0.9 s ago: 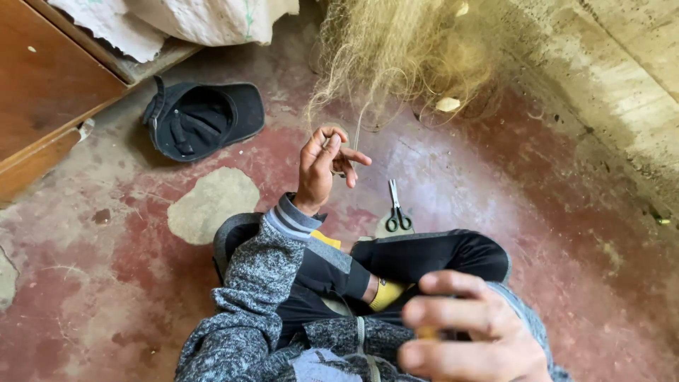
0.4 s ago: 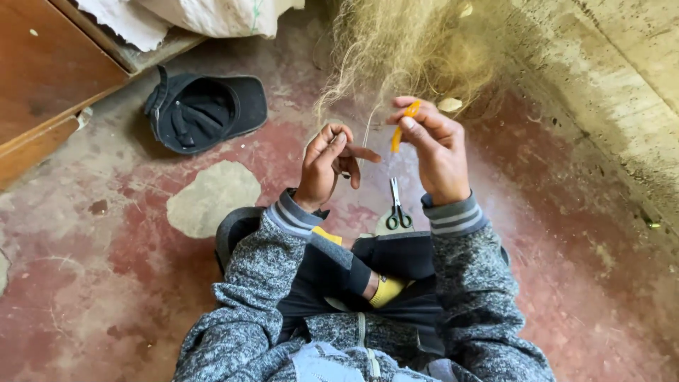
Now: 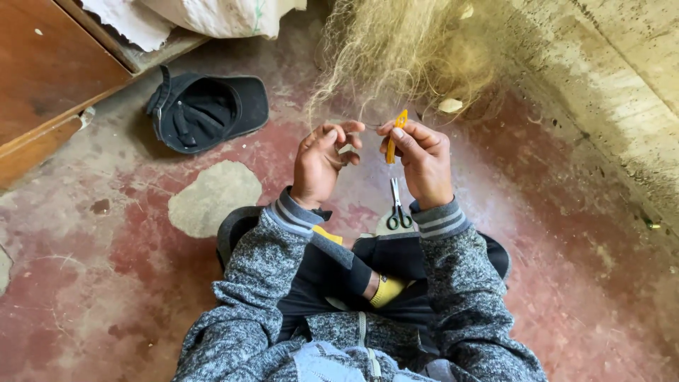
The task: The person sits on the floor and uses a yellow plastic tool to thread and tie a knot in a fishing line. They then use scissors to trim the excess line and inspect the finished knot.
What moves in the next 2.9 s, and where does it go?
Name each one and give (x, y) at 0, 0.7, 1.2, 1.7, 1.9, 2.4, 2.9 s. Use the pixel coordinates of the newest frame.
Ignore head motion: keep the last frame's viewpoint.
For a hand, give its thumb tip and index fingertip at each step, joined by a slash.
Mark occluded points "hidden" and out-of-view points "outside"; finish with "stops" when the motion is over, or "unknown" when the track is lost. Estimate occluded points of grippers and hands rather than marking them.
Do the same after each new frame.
yellow plastic netting needle: (396, 136) (390, 129) (380, 128) (395, 134) (408, 142) (427, 191) (429, 195)
thin pale fishing line: (363, 119) (364, 120) (361, 121) (358, 125) (359, 126) (358, 129) (353, 129)
left hand: (333, 131)/(340, 141) (352, 142)/(358, 128) (358, 137)/(359, 138) (338, 127)/(342, 128) (335, 125)/(338, 127) stops
right hand: (395, 129)/(388, 134) (388, 132)/(385, 136) (385, 129)/(381, 129) (396, 133)/(391, 136) (406, 141)/(401, 141) (427, 185)/(420, 186) (431, 190)/(422, 189)

